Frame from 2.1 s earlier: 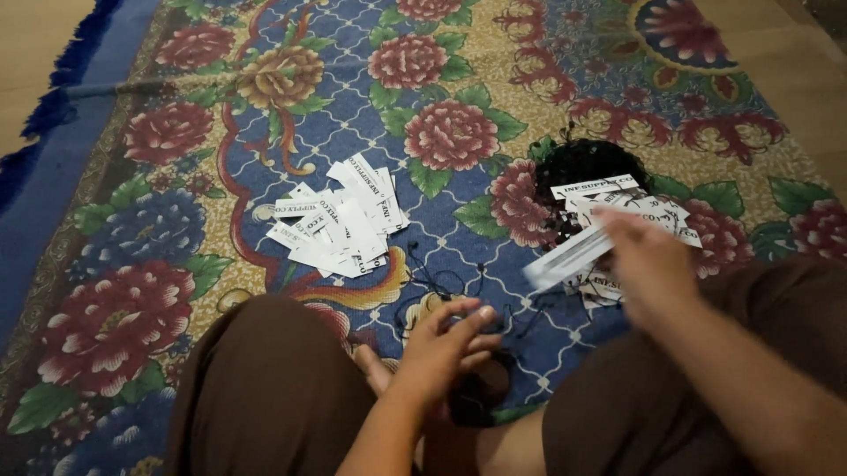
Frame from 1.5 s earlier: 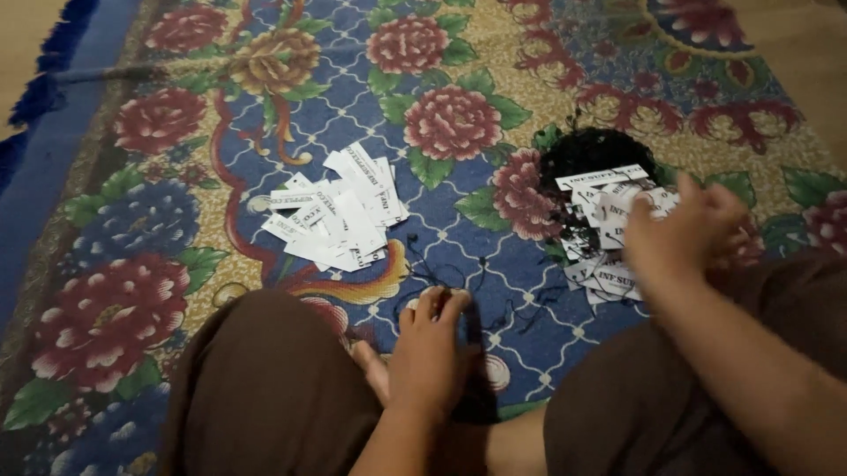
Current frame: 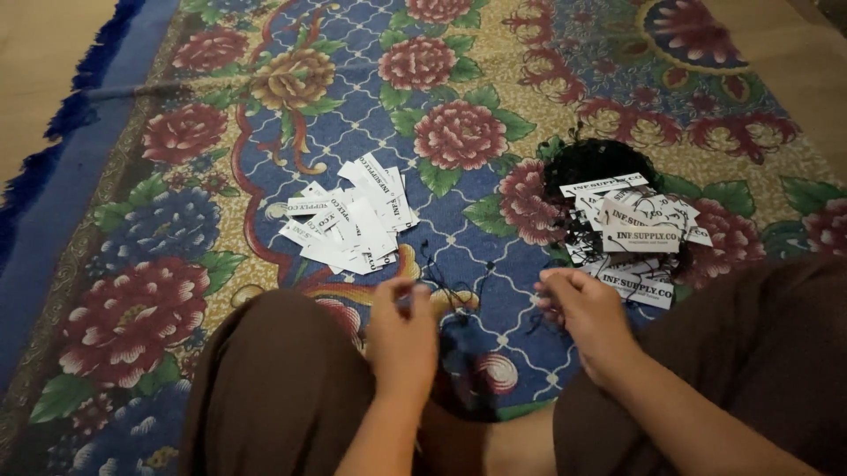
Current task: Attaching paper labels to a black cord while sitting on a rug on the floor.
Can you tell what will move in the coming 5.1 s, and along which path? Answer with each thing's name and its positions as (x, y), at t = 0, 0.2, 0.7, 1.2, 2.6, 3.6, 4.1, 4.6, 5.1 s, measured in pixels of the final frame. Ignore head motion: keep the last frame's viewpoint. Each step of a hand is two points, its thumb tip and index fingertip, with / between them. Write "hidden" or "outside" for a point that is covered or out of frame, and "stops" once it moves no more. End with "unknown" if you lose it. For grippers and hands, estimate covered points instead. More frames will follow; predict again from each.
white printed paper label: hidden hidden hidden hidden hidden (391, 216) (546, 352) (538, 347) (541, 343)
short black cord: (483, 291) (491, 316) (491, 330) (513, 295) (495, 313) (500, 313) (494, 325) stops
left hand: (423, 293)/(416, 286) (503, 335)/(479, 281) (525, 357)/(517, 316) (457, 304)/(474, 310) (481, 310)/(493, 306) (361, 240)/(364, 241) (493, 321)/(498, 335) (489, 325)/(489, 329) (494, 331)/(493, 324)
right hand: (550, 278)/(538, 279) (510, 313)/(507, 309) (504, 344)/(498, 342) (586, 270)/(572, 269) (507, 320)/(502, 319) (507, 317)/(506, 316) (515, 339)/(496, 324) (520, 335)/(498, 326) (524, 326)/(504, 321)

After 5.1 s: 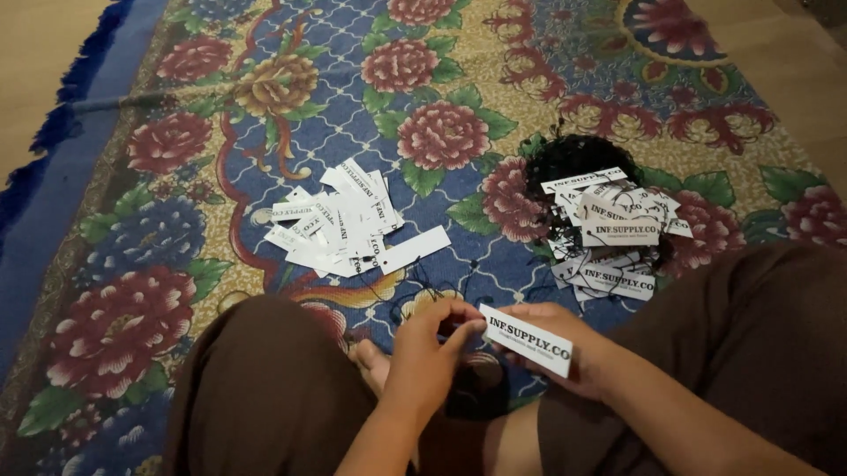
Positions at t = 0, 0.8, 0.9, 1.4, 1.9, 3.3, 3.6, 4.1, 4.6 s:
white printed paper label: (525, 340) (497, 305) (502, 302) (524, 280) (491, 326) (489, 318) (483, 307) (506, 282) (508, 279)
short black cord: (476, 324) (445, 296) (449, 295) (474, 280) (452, 314) (447, 298) (430, 288) (443, 272) (461, 281)
left hand: (477, 329)/(477, 323) (415, 289)/(420, 288) (394, 284)/(394, 279) (464, 302)/(471, 302) (464, 291)/(467, 318) (447, 290)/(442, 281) (406, 282)/(407, 282) (390, 275)/(382, 269) (423, 278)/(429, 279)
right hand: (509, 325)/(490, 320) (512, 299)/(513, 298) (521, 299)/(521, 298) (548, 276)/(546, 278) (502, 330)/(514, 326) (499, 327)/(494, 328) (497, 319)/(490, 321) (518, 298)/(506, 293) (520, 296)/(508, 294)

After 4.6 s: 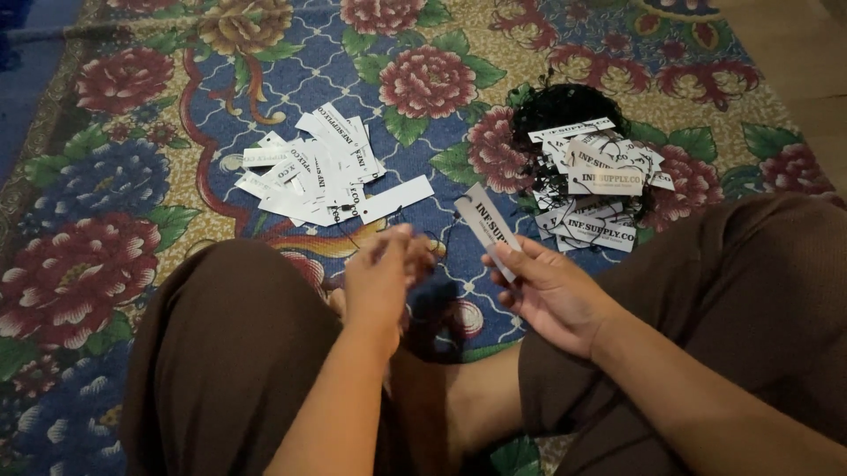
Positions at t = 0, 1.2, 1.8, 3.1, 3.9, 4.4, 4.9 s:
white printed paper label: (491, 230) (506, 232) (485, 255) (480, 246) (613, 171) (602, 187) (602, 187)
short black cord: (443, 231) (488, 268) (451, 245) (445, 268) hidden hidden hidden
short black cord: hidden hidden hidden hidden hidden (439, 254) (455, 246)
left hand: (404, 228)/(410, 231) (486, 291)/(488, 288) (418, 238)/(442, 250) (463, 260)/(452, 261) (446, 297)/(427, 238) (439, 287)/(453, 277) (421, 252)/(432, 251)
right hand: (502, 246)/(490, 246) (500, 251)/(496, 247) (485, 267)/(488, 261) (506, 244)/(507, 237) (568, 195)/(603, 154) (472, 296)/(452, 253) (486, 257)/(480, 250)

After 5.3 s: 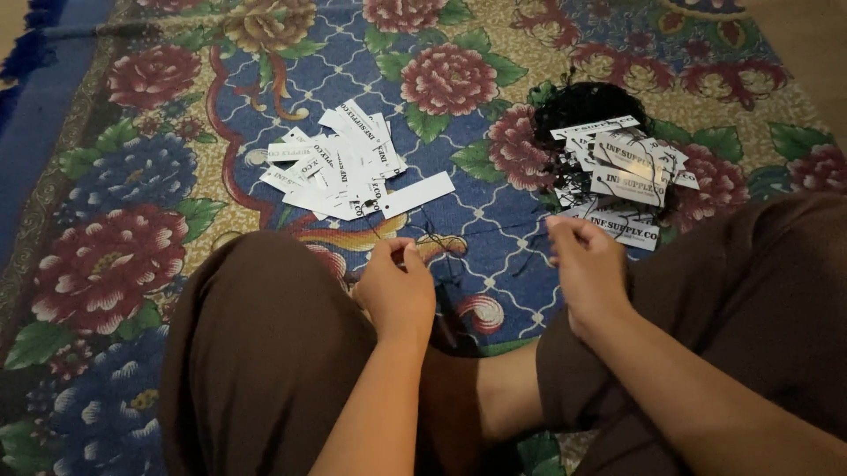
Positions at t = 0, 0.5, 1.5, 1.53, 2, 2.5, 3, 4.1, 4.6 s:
white printed paper label: (417, 193) (417, 193) (417, 186) (417, 186) (443, 172) (513, 232) (515, 233) (506, 240) (560, 218)
short black cord: (479, 241) (465, 260) (492, 244) (493, 244) (488, 245) (482, 270) (484, 271) (473, 269) (463, 233)
left hand: (411, 249)/(415, 251) (468, 268)/(470, 246) (393, 218)/(384, 205) (393, 218)/(385, 207) (417, 200)/(418, 201) (476, 258)/(463, 256) (481, 262)/(474, 259) (472, 257)/(473, 261) (341, 235)/(355, 235)
right hand: (552, 222)/(547, 225) (475, 272)/(467, 231) (483, 254)/(482, 247) (483, 254)/(483, 246) (489, 254)/(488, 250) (492, 255)/(499, 269) (494, 263)/(494, 265) (494, 255)/(491, 266) (533, 222)/(536, 240)

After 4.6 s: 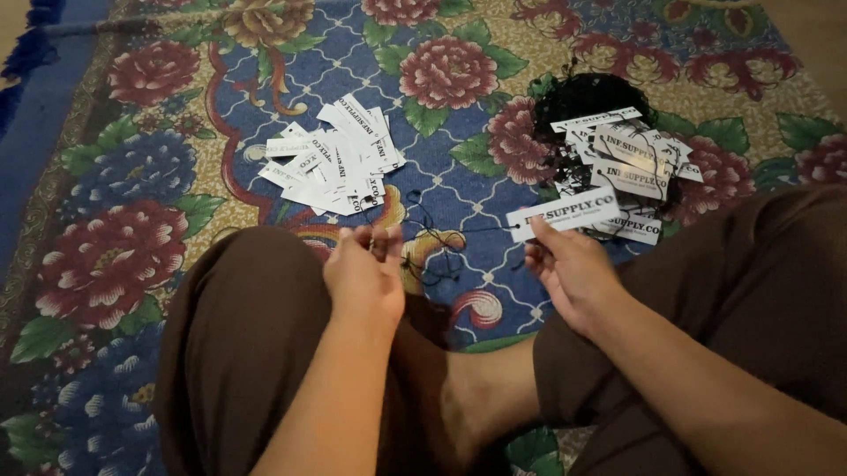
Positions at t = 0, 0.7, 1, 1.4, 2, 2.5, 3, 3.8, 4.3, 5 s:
white printed paper label: (564, 214) (556, 221) (556, 217) (489, 248) (557, 204) (642, 139) (654, 134) stops
short black cord: (466, 230) (503, 243) (505, 245) (466, 277) (521, 241) hidden hidden hidden hidden hidden
short black cord: hidden hidden hidden hidden hidden hidden (454, 261) (476, 248) (486, 248) (499, 244)
left hand: (343, 232)/(356, 232) (497, 266)/(499, 263) (494, 266)/(497, 264) (462, 248)/(464, 246) (503, 305)/(505, 278) (486, 298)/(484, 274) (362, 266)/(451, 257) (432, 225)/(446, 229) (467, 247)/(467, 252) (416, 235)/(416, 247)
right hand: (537, 219)/(540, 237) (530, 225)/(541, 223) (533, 217)/(538, 225) (477, 268)/(483, 258) (553, 203)/(544, 216) (629, 164)/(631, 158) (495, 268)/(497, 237) (506, 250)/(515, 210) (515, 245)/(504, 239) (564, 200)/(563, 199)

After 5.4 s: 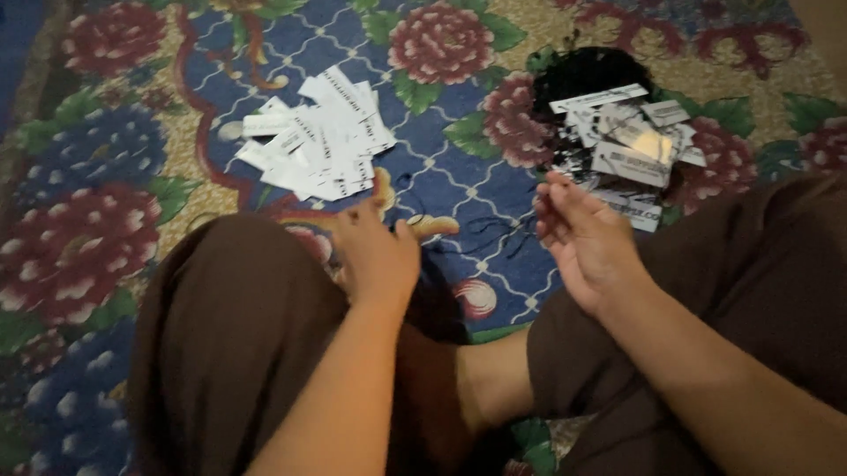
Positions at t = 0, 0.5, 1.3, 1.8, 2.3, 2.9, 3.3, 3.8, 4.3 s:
white printed paper label: hidden (340, 185) (453, 208) (467, 264) (454, 264) (485, 294) (500, 299) (493, 297) (470, 278)
short black cord: (510, 231) (513, 233) (490, 242) (501, 231) (481, 238) (489, 227) (486, 227) (486, 230) (491, 242)
left hand: (401, 227)/(383, 208) (380, 209)/(352, 201) (457, 233)/(453, 245) (469, 279)/(442, 203) (440, 232)/(447, 220) (485, 247)/(477, 235) (478, 254)/(472, 244) (482, 253)/(470, 250) (479, 242)/(473, 238)
right hand: (558, 189)/(554, 177) (538, 204)/(533, 190) (493, 226)/(492, 219) (512, 219)/(499, 210) (500, 240)/(486, 235) (484, 263)/(484, 256) (490, 263)/(485, 257) (497, 266)/(482, 257) (493, 245)/(482, 236)

